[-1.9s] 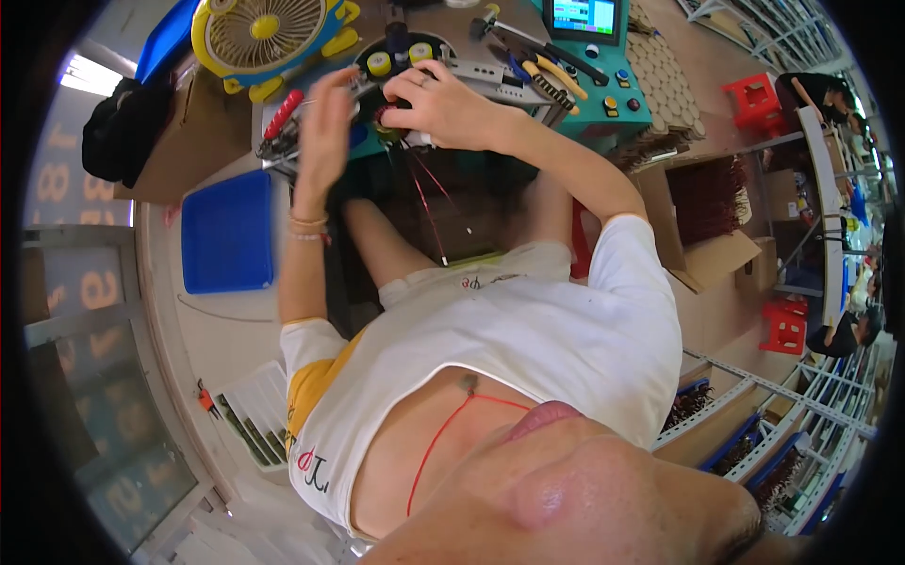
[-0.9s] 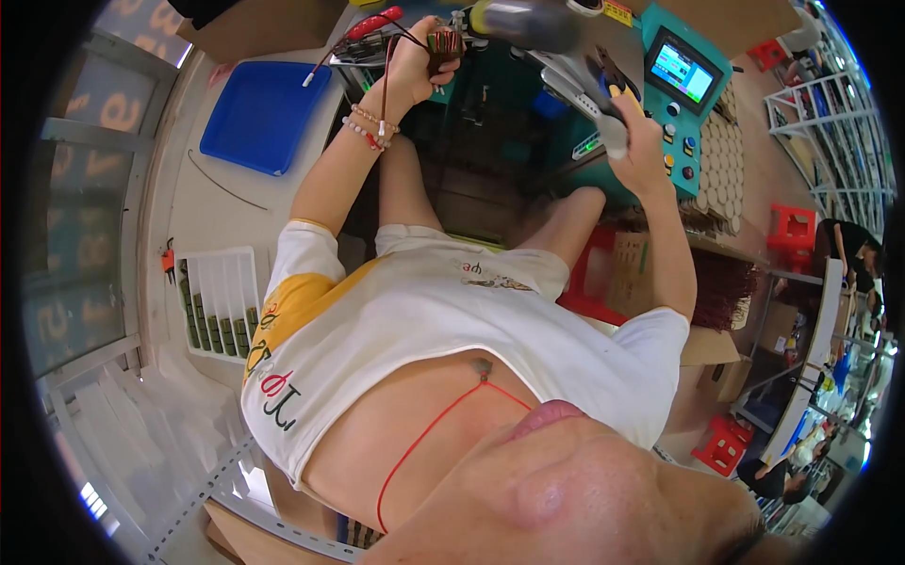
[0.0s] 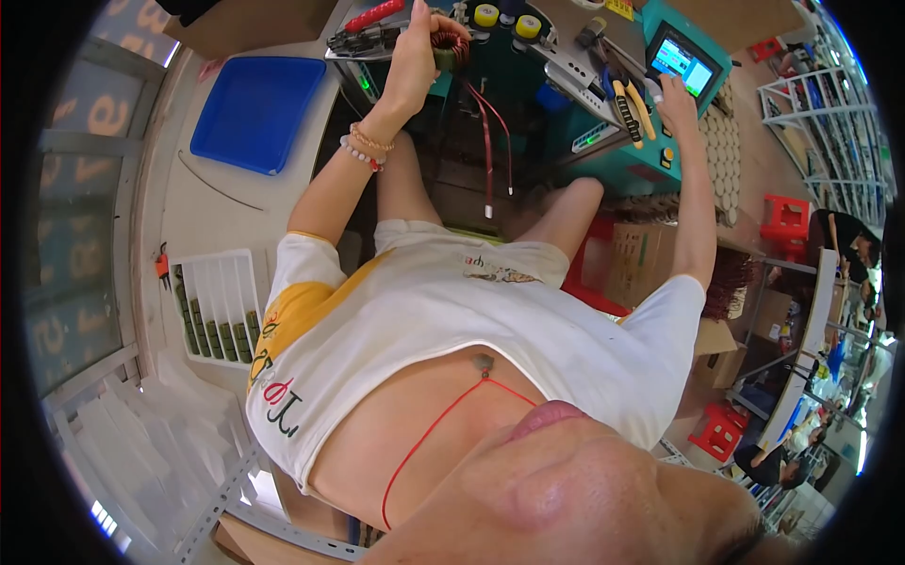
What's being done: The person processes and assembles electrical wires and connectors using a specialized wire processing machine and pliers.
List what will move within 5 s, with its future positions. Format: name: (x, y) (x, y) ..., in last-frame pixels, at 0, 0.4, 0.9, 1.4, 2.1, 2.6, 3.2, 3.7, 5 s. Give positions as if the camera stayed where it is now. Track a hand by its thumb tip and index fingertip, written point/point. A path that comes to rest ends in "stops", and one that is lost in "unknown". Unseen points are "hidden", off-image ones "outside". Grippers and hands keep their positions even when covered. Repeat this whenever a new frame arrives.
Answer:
copper-wound toroidal coil: (450, 48) (474, 9) outside (493, 6) stops
red-handled clamp lever: (373, 16) (373, 16) (297, 19) (287, 24) (361, 15) stops
left hand: (418, 3)/(463, 39) outside/(489, 11) outside/(311, 13) (268, 1)/(285, 20) (515, 91)/(517, 86) (493, 100)/(500, 101) (484, 101)/(475, 72) (505, 97)/(496, 70) (486, 85)/(492, 52)
right hand: (658, 87)/(660, 76) (495, 47)/(478, 29) (520, 22)/(506, 7) (512, 34)/(500, 18) (533, 72)/(532, 61) (516, 3)/outside (556, 39)/outside (507, 4)/outside outside

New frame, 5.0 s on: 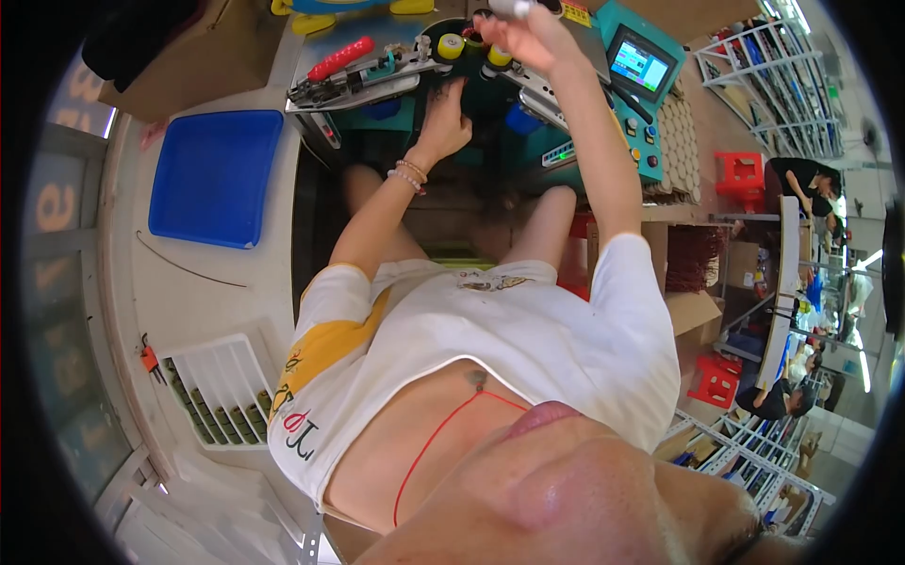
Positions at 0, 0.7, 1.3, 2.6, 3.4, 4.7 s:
left hand: (461, 111)/(466, 77) (470, 118)/(485, 99) (464, 97)/(465, 62) (423, 223)/(434, 215) (400, 230)/(410, 221) (321, 8)/(311, 50)
right hand: (502, 9)/(485, 12) (465, 21)/(456, 19) (468, 108)/(464, 110) outside (511, 58)/(486, 41) (490, 58)/(472, 40)

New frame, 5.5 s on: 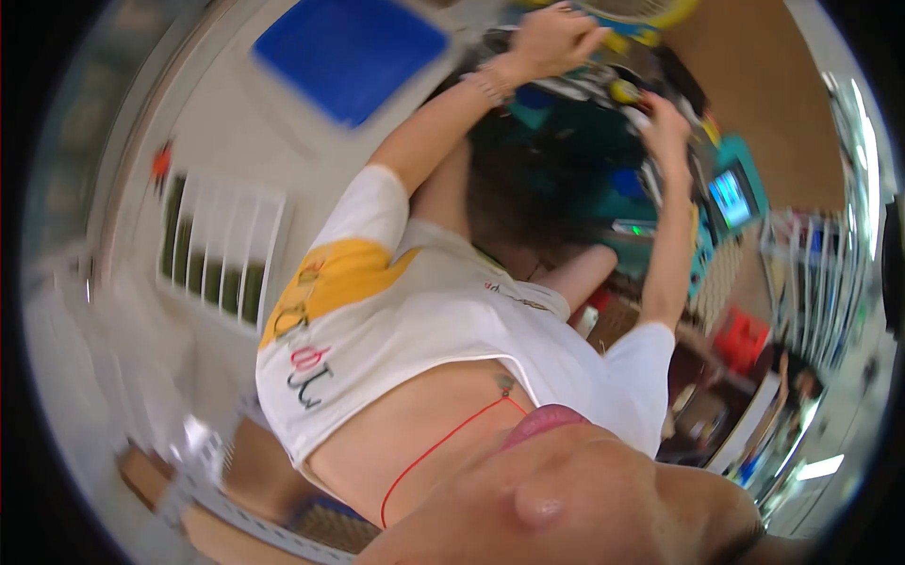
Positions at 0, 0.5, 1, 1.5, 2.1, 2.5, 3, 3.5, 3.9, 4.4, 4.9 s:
thin copper wire: (290, 138) (259, 130) (210, 136) (739, 222) (631, 244) (639, 215) (624, 214) (684, 247) (680, 271) (672, 264) (672, 263)
yellow-handled pliers: (689, 220) (689, 220) (689, 220) (693, 209) (694, 325) (679, 316) (683, 318) (672, 324) (662, 328) (644, 304) (649, 314)
left hand: (602, 37)/(590, 33) (254, 102)/(236, 107) (212, 95)/(214, 102) (592, 38)/(585, 36) (633, 236)/(623, 241) (610, 197)/(614, 188) (597, 191)/(603, 182) (677, 236)/(656, 247) (675, 260)/(648, 261) (654, 256)/(660, 254) (663, 259)/(669, 255)
right hand: (636, 111)/(641, 95) (610, 216)/(611, 201) (678, 238)/(687, 227) (673, 214)/(694, 199) (667, 309)/(664, 284) (653, 322)/(630, 285) (656, 323)/(632, 289) (645, 328)/(621, 299) (631, 331)/(614, 310) (610, 306)/(624, 286) (610, 318)/(621, 296)

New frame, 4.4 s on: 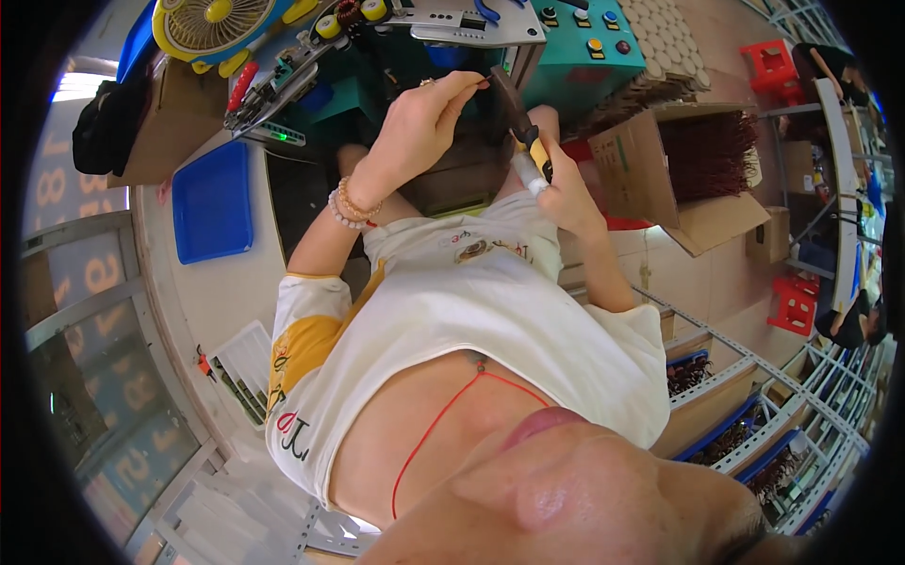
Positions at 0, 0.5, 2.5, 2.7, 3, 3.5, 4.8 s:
yellow-handled pliers: (526, 137) (524, 146) (522, 19) stops
left hand: (471, 91)/(479, 82) (470, 86)/(478, 74) outside outside outside (385, 41)/(381, 33) (390, 83)/(389, 79)
right hand: (522, 167)/(519, 136) (517, 182)/(509, 151) unknown

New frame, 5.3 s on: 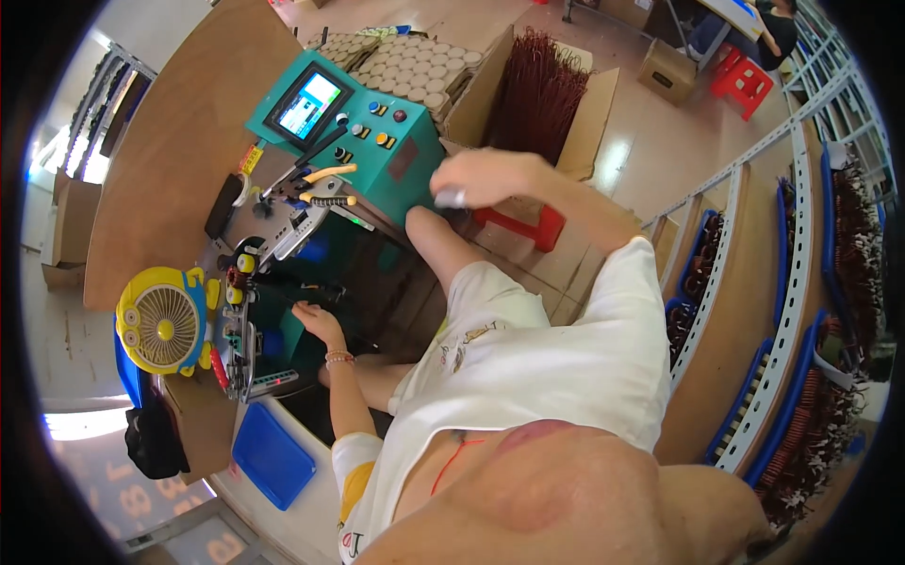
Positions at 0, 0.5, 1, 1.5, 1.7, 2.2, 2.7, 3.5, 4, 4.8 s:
right hand: (447, 202)/(442, 193) (526, 38)/(544, 2) (437, 148)/(413, 138) (396, 236)/(368, 238) (399, 241)/(376, 241) (432, 226)/(403, 225) (432, 230)/(404, 227) (442, 231)/(415, 228) (461, 75)/(447, 73) outside

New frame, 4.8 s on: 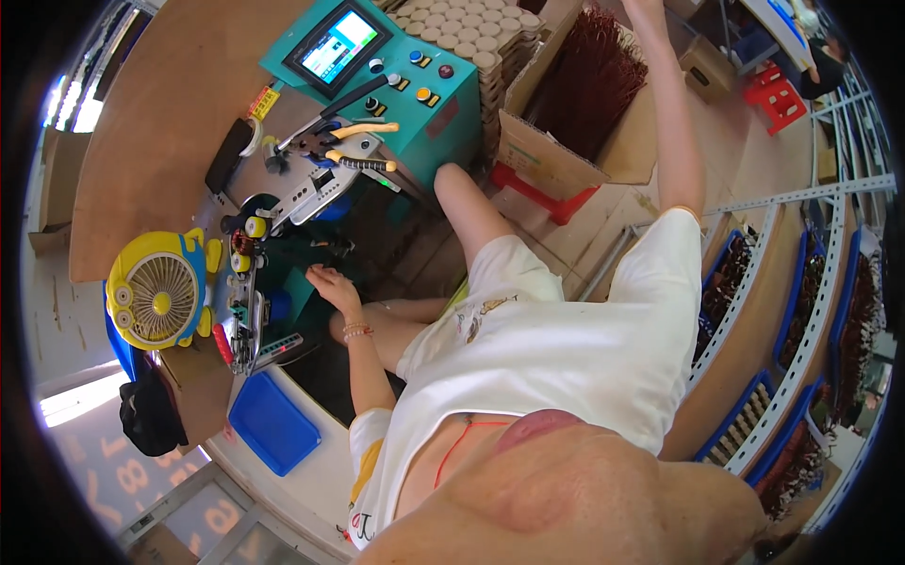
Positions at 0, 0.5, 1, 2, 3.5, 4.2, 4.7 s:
bundle of dark red wires: hidden hidden hidden (412, 16) (397, 64) stops
left hand: (317, 265)/(325, 265) (319, 278)/(325, 278) (323, 273)/(325, 271) (327, 273)/(332, 272) (326, 277)/(328, 273) (333, 261)/(335, 257) (324, 249)/(319, 245)
right hand: outside outside outside (418, 32)/(441, 17) outside (255, 233)/(238, 231) (257, 223)/(247, 225)

